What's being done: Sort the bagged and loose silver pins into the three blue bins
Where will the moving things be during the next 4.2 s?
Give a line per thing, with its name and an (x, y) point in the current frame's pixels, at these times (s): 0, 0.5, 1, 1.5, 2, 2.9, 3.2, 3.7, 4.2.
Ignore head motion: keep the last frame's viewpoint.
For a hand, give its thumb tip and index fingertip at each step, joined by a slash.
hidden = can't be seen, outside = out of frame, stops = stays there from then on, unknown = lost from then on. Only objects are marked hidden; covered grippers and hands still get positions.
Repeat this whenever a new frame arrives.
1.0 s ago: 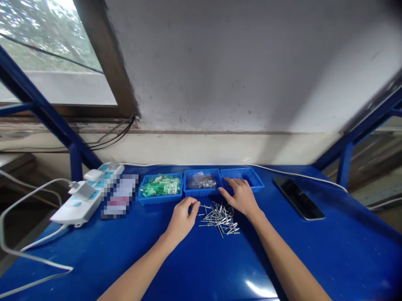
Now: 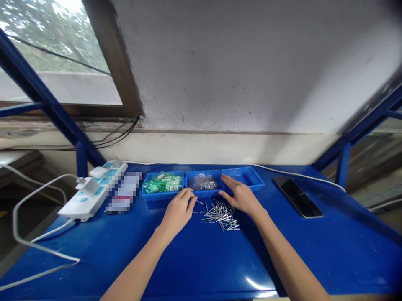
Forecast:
silver pin: hidden hidden hidden hidden hidden (205, 204) (229, 179) hidden hidden
left hand: (194, 197)/(195, 200) (194, 194)/(194, 204) (200, 212)/(201, 215) (199, 205)/(206, 201) (196, 202)/(197, 207) (200, 203)/(203, 206) (202, 211)/(204, 208) (195, 202)/(197, 209) (188, 211)/(193, 209)
right hand: (220, 191)/(219, 177) (206, 205)/(204, 198) (239, 180)/(243, 173) (224, 190)/(224, 193) (207, 205)/(206, 202) (208, 205)/(206, 204) (232, 183)/(232, 185) (206, 206)/(205, 207) (236, 180)/(236, 178)

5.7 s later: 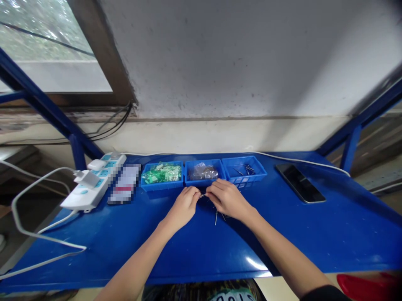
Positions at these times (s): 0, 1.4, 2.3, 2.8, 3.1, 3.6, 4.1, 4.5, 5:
left hand: (200, 193)/(201, 199) (198, 196)/(198, 197) (206, 197)/(208, 200) (206, 192)/(207, 190) (213, 203)/(213, 204) (205, 192)/(206, 195) (204, 193)/(205, 199) (205, 191)/(207, 198) (211, 205)/(211, 208)
right hand: (209, 193)/(209, 195) (215, 188)/(212, 185) (232, 177)/(231, 182) (219, 187)/(216, 188) (241, 168)/(240, 165) (221, 184)/(219, 187) (218, 188)/(217, 188) (215, 186)/(217, 189) (229, 175)/(229, 171)

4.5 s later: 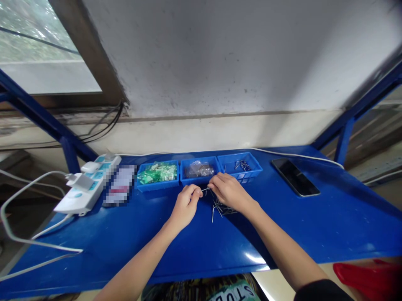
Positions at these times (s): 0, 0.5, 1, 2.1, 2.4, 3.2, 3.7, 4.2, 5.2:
left hand: (200, 189)/(202, 196) (207, 202)/(207, 205) (203, 192)/(204, 195) (204, 194)/(203, 194) (199, 191)/(201, 195) (209, 201)/(211, 205) (205, 197)/(207, 193) (208, 202)/(208, 205) (214, 207)/(214, 209)
right hand: (210, 184)/(213, 187) (224, 172)/(223, 168) (208, 190)/(207, 192) (240, 165)/(239, 165) (218, 182)/(216, 178) (232, 167)/(232, 163) (221, 179)/(220, 182) (214, 187)/(214, 186) (236, 166)/(237, 162)

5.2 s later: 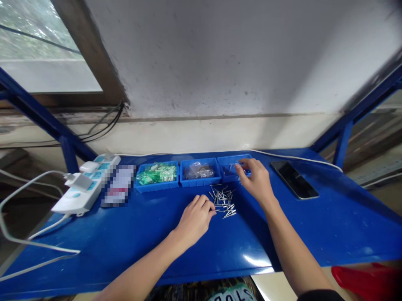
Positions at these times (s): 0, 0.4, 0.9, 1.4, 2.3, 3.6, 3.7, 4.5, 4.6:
silver pin: hidden (206, 193) (231, 169) hidden hidden hidden hidden hidden hidden
left hand: (213, 209)/(213, 211) (202, 193)/(204, 197) (212, 207)/(211, 203) (201, 193)/(203, 200) (197, 193)/(199, 196) (219, 202)/(220, 200) (213, 199)/(215, 202) (205, 193)/(202, 188) (200, 192)/(200, 192)
right hand: (236, 167)/(237, 164) (209, 195)/(206, 195) (235, 170)/(235, 175) (217, 187)/(215, 183) (210, 190)/(209, 193) (235, 168)/(236, 162) (222, 178)/(220, 174) (235, 169)/(238, 176) (241, 164)/(244, 169)

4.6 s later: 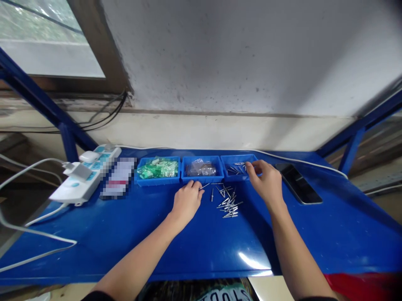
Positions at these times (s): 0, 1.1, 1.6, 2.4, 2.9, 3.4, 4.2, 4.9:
left hand: (201, 190)/(201, 189) (204, 187)/(206, 190) (216, 205)/(216, 208) (223, 204)/(224, 202) (204, 185)/(206, 189) (205, 184)/(206, 188) (209, 192)/(212, 197) (216, 205)/(218, 209)
right hand: (246, 164)/(248, 169) (217, 188)/(214, 189) (239, 169)/(240, 165) (255, 163)/(253, 166) (220, 183)/(217, 185) (219, 182)/(217, 184) (227, 178)/(226, 178) (235, 172)/(235, 169)

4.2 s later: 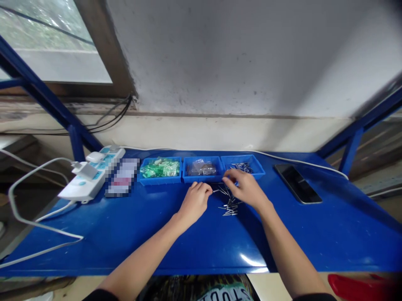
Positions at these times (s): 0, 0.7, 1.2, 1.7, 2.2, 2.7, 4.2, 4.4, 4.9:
silver pin: hidden hidden hidden (227, 218) (213, 184) hidden hidden hidden hidden
silver pin: hidden hidden hidden hidden hidden hidden (229, 224) (229, 224) (210, 187)
left hand: (209, 191)/(212, 195) (216, 203)/(217, 207) (213, 193)/(214, 194) (221, 211)/(219, 214) (210, 189)/(209, 187) (216, 203)/(216, 207) (204, 188)/(207, 192) (204, 187)/(207, 190) (204, 185)/(205, 189)
right hand: (226, 177)/(225, 177) (234, 171)/(234, 168) (227, 173)/(229, 177) (227, 176)/(226, 174) (221, 179)/(222, 184) (224, 176)/(228, 184) (215, 182)/(220, 190) (215, 181)/(218, 187) (214, 184)/(215, 190)

